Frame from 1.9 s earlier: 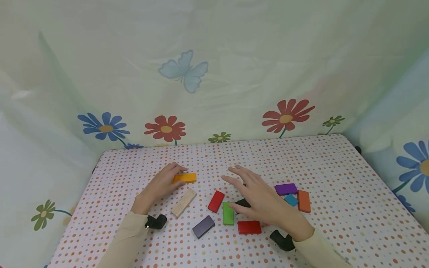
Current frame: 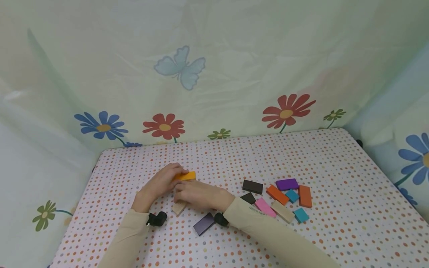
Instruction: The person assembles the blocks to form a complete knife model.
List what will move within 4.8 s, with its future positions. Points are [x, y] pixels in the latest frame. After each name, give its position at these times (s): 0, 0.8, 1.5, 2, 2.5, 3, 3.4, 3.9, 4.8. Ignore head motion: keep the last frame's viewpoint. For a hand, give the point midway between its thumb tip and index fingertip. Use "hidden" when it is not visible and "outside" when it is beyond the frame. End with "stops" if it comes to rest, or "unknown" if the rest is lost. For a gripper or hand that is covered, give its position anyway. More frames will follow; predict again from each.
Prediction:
long natural wood block: [181, 204] [192, 190] [215, 171] [208, 173] stops
right hand: [188, 202] [203, 190] [225, 171] [218, 173] [215, 174] [213, 174] [214, 174] [224, 176] [219, 203]

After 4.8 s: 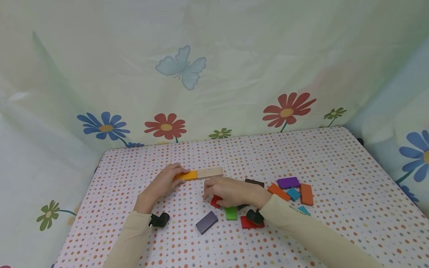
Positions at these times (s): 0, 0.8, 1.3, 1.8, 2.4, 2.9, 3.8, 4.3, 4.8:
red block: [217, 200] [217, 200] [215, 199] [225, 180] [235, 168] [234, 170] stops
right hand: [220, 202] [225, 204] [224, 202] [231, 184] [241, 172] [240, 172] [236, 171] [236, 171] [253, 179]

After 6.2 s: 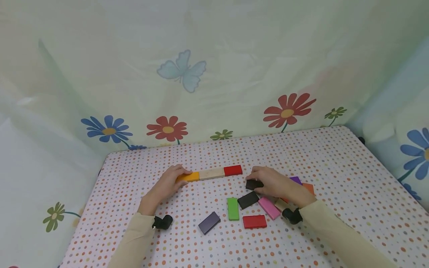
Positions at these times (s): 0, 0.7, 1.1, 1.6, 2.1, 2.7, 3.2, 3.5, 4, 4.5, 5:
dark brown block: [255, 185] [256, 176] [251, 166] stops
right hand: [260, 186] [260, 177] [257, 167] [257, 168] [255, 169] [254, 168] [254, 171] [251, 184] [255, 202] stops

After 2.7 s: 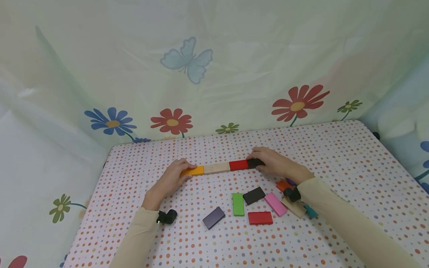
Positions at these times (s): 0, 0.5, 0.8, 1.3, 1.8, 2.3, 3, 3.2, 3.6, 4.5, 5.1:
black block: [253, 196] [253, 196] [253, 196] [253, 196] [254, 197] [254, 197] [264, 180] [270, 174] [278, 163] stops
right hand: [261, 164] [261, 167] [258, 181] [262, 199] [260, 199] [259, 199] [271, 184] [275, 177] [282, 166] [279, 162] [277, 162]

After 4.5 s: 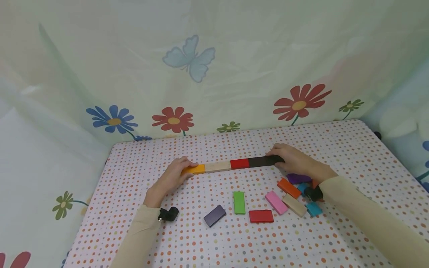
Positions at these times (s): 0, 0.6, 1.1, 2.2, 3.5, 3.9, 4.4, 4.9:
green block: [239, 203] [239, 203] [239, 203] [239, 206] [244, 173] stops
right hand: [280, 161] [278, 161] [250, 180] [248, 207] [250, 174] [250, 171] [249, 174] [249, 174]

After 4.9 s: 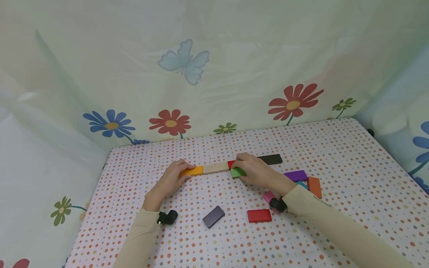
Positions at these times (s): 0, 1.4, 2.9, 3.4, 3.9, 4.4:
dark gray-purple block: [214, 217] [214, 217] [219, 203] [222, 174] stops
right hand: [246, 174] [223, 206] [226, 205] [229, 177] stops

